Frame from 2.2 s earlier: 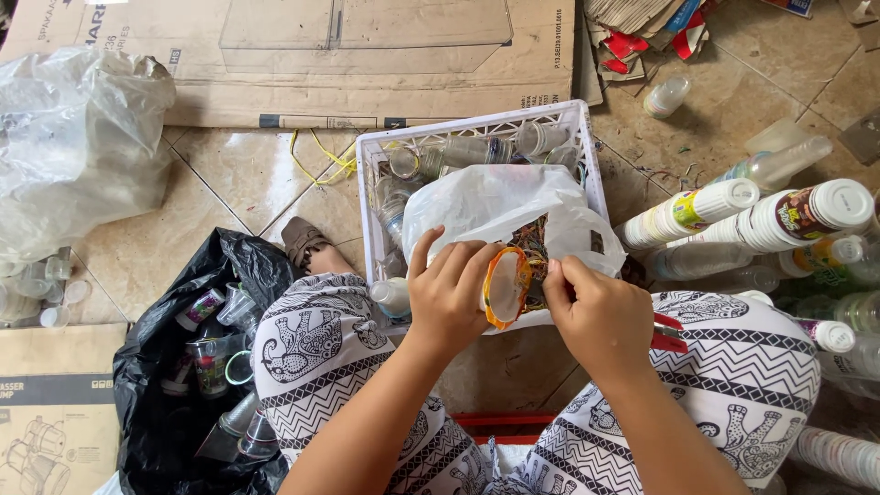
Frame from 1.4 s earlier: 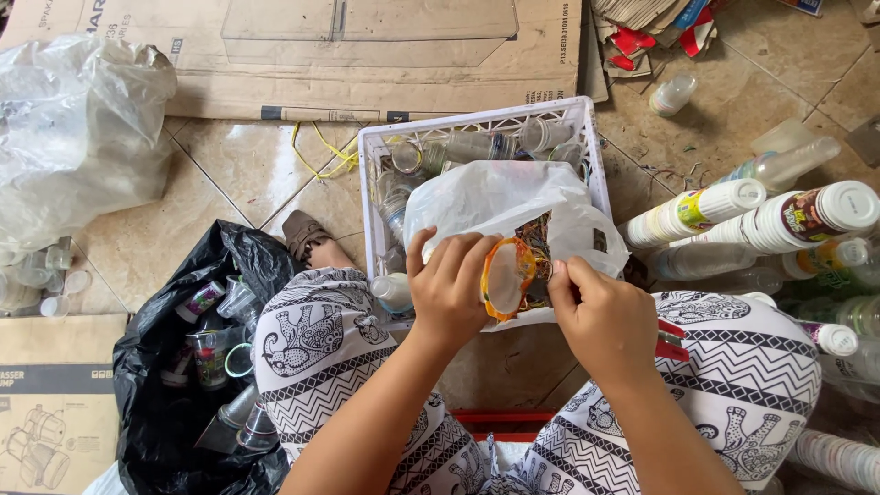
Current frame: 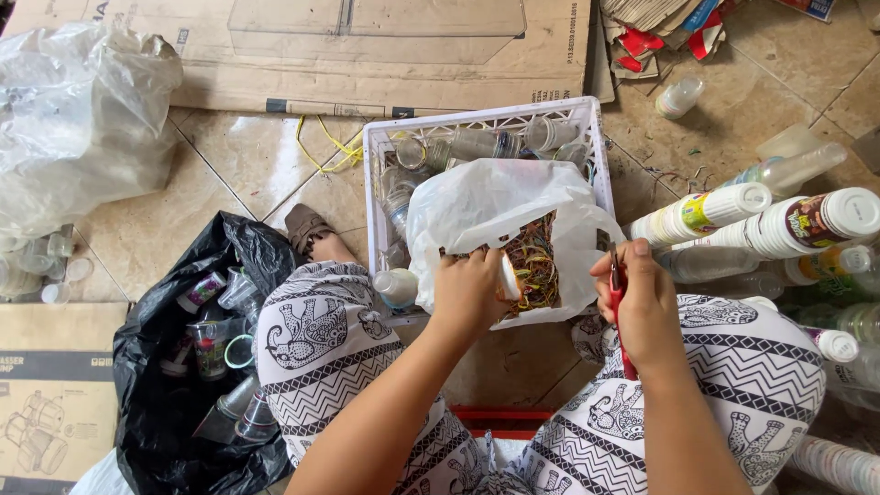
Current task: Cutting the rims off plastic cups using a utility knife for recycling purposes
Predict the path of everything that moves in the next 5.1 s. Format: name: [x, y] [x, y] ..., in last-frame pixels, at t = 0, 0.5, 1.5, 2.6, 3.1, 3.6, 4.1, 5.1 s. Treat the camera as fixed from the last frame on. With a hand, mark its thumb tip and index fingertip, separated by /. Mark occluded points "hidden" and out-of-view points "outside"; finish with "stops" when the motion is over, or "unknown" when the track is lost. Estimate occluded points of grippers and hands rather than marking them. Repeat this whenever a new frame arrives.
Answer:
orange and white Ale-ale plastic cup: [498, 278] [531, 279] [497, 261] [511, 294] [505, 294] [513, 297] [497, 270] [527, 278]
red utility knife: [619, 305] [599, 299] [612, 303] [603, 328] [606, 320] [611, 319] [699, 367] [651, 359]
left hand: [493, 299]/[493, 260] [531, 292]/[537, 242] [515, 295]/[496, 235] [533, 310]/[547, 250] [517, 301]/[531, 262] [528, 310]/[548, 260] [512, 284]/[535, 228] [559, 313]/[540, 248]
right hand: [639, 239]/[591, 276] [560, 292]/[564, 297] [577, 280]/[592, 271] [571, 279]/[572, 249] [566, 279]/[569, 249] [569, 277]/[575, 255] [745, 374]/[738, 334] [647, 344]/[663, 326]

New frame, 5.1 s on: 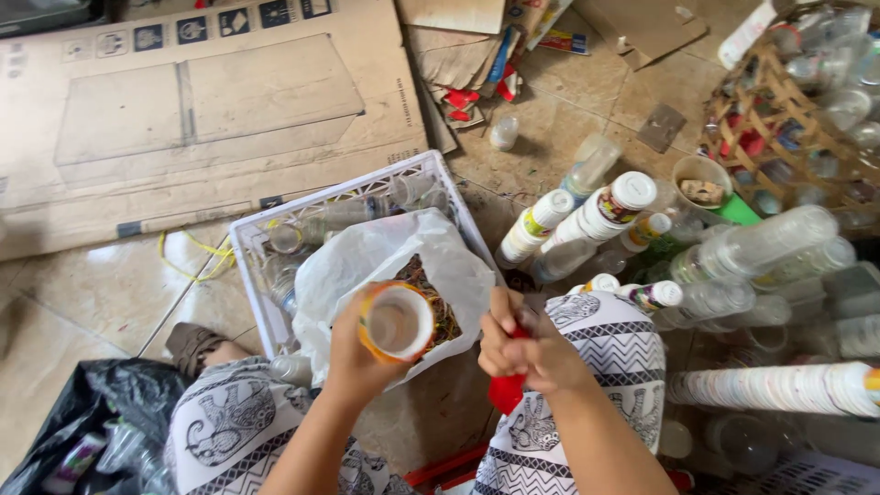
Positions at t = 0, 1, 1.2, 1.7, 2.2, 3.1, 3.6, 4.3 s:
orange and white Ale-ale plastic cup: [395, 323] [440, 294] [423, 285] [405, 302] [403, 307] [405, 304] [387, 300] [409, 278]
red utility knife: [512, 359] [501, 330] [506, 330] [489, 337] [485, 340] [480, 336] [476, 337] [486, 329]
left hand: [432, 345]/[399, 293] [409, 300]/[445, 288] [424, 319]/[428, 274] [440, 340]/[421, 284] [430, 323]/[409, 286] [438, 312]/[407, 285] [412, 299]/[385, 280] [429, 300]/[387, 261]
right hand: [503, 347]/[513, 327] [453, 340]/[459, 324] [467, 321]/[464, 308] [468, 297]/[470, 346] [461, 296]/[470, 344] [454, 297]/[464, 343] [449, 296]/[463, 341] [465, 286]/[468, 336]

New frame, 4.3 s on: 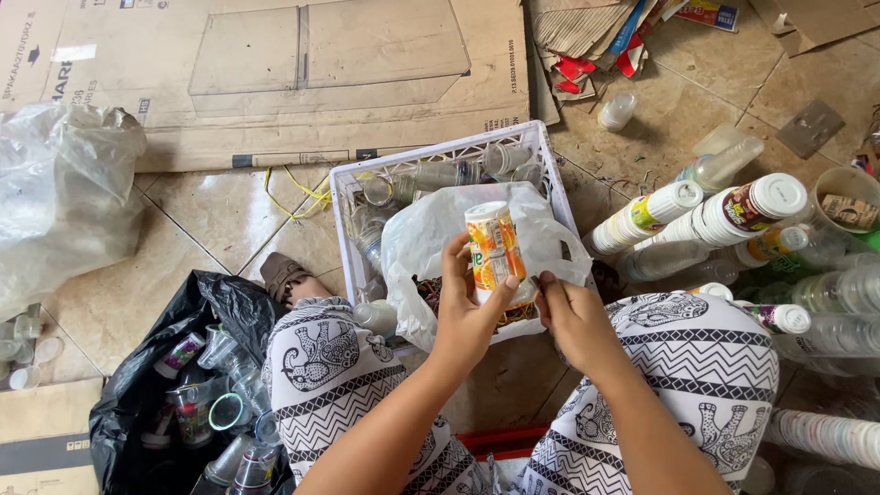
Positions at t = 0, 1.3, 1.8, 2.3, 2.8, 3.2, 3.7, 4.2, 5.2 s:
orange and white Ale-ale plastic cup: [496, 253] [487, 261] [494, 260] [480, 254] [475, 252] [487, 254] [492, 269] [488, 267] [486, 258]
left hand: [516, 279]/[475, 233] [517, 291]/[448, 247] [521, 289]/[454, 240] [512, 277]/[447, 243] [506, 273]/[440, 244] [497, 283]/[452, 237] [526, 303]/[459, 237] [522, 299]/[454, 234] [497, 269]/[445, 232]

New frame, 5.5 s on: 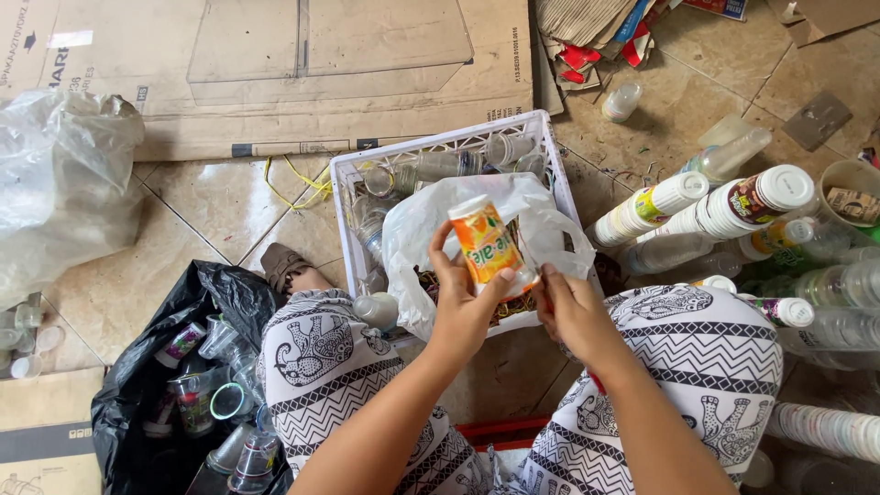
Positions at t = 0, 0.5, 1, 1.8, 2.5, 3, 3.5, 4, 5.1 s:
orange and white Ale-ale plastic cup: [490, 246] [491, 255] [482, 251] [481, 252] [469, 247] [477, 252] [478, 254] [468, 251] [470, 255]
left hand: [505, 273]/[450, 224] [519, 283]/[456, 235] [515, 276]/[441, 231] [509, 276]/[442, 235] [513, 275]/[421, 231] [501, 272]/[448, 227] [497, 265]/[454, 236] [488, 259]/[436, 237] [496, 262]/[434, 241]
right hand: [551, 265]/[540, 315] [540, 259]/[541, 317] [543, 259]/[539, 315] [543, 260]/[541, 314] [543, 261]/[543, 312] [542, 266]/[544, 319] [535, 258]/[534, 307] stops

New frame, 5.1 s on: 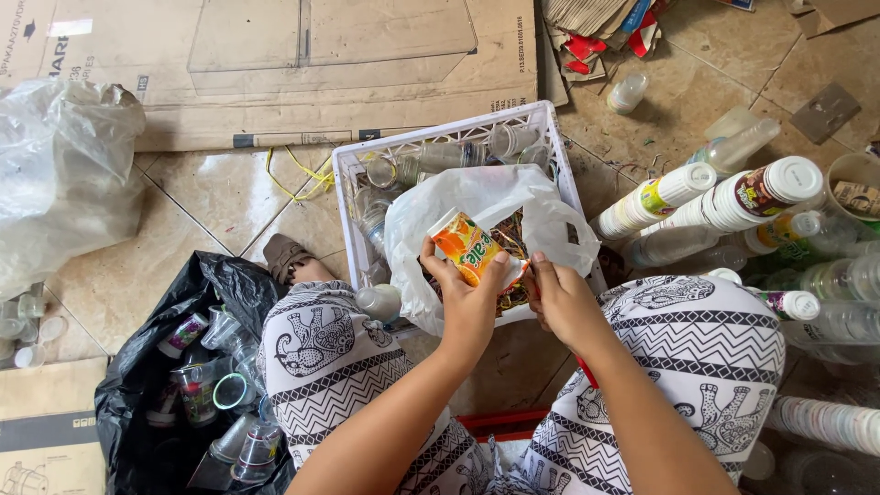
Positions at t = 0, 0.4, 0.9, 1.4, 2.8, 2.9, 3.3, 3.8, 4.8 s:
orange and white Ale-ale plastic cup: [472, 252] [471, 247] [472, 245] [464, 246] [460, 247] [459, 250] [464, 239] [473, 245] [483, 235]
red utility knife: [555, 318] [555, 319] [557, 312] [545, 305] [531, 302] [530, 301] [540, 293] [549, 305] [548, 315]
left hand: [497, 259]/[435, 237] [494, 256]/[435, 234] [502, 254]/[436, 231] [495, 260]/[426, 237] [468, 270]/[431, 226] [462, 272]/[435, 224] [473, 269]/[436, 219] [486, 274]/[441, 225] [485, 262]/[457, 212]
right hand: [538, 249]/[535, 300] [541, 251]/[534, 301] [545, 251]/[539, 305] [532, 256]/[524, 294] [522, 257]/[512, 292] [520, 255]/[511, 292] [525, 247]/[515, 287] [530, 251]/[524, 290] [530, 268]/[527, 295]

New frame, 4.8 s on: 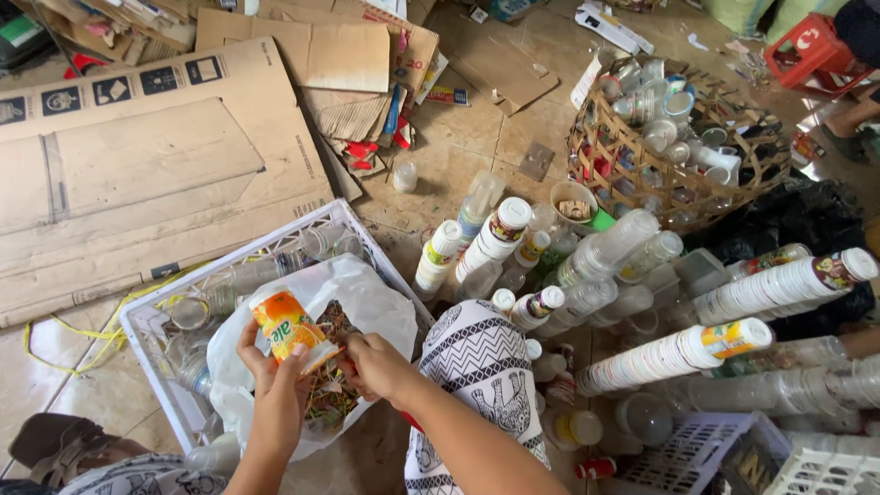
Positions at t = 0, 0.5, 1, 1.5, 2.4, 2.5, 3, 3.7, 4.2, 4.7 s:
orange and white Ale-ale plastic cup: [291, 329] [280, 331] [271, 331] [266, 324] [267, 334] [274, 337] [262, 336] [261, 337] [268, 337] [278, 328]
red utility knife: [375, 381] [363, 379] [356, 388] [372, 396] [376, 398] [376, 397] [370, 395] [365, 392] [362, 392] [375, 393]
left hand: [299, 354]/[261, 315] [286, 355]/[248, 318] [279, 353]/[238, 319] [277, 340]/[233, 319] [275, 355]/[224, 334] [282, 355]/[228, 332] [281, 356]/[219, 330] [291, 355]/[218, 326] [300, 353]/[226, 329] [306, 348]/[248, 316]
right hand: [348, 344]/[350, 369] [332, 337]/[338, 377] [339, 328]/[327, 367] [332, 336]/[328, 367] [345, 340]/[340, 379] [347, 338]/[340, 378] [342, 342]/[347, 386] [338, 342]/[347, 388] [338, 340]/[341, 383] [348, 340]/[345, 377]

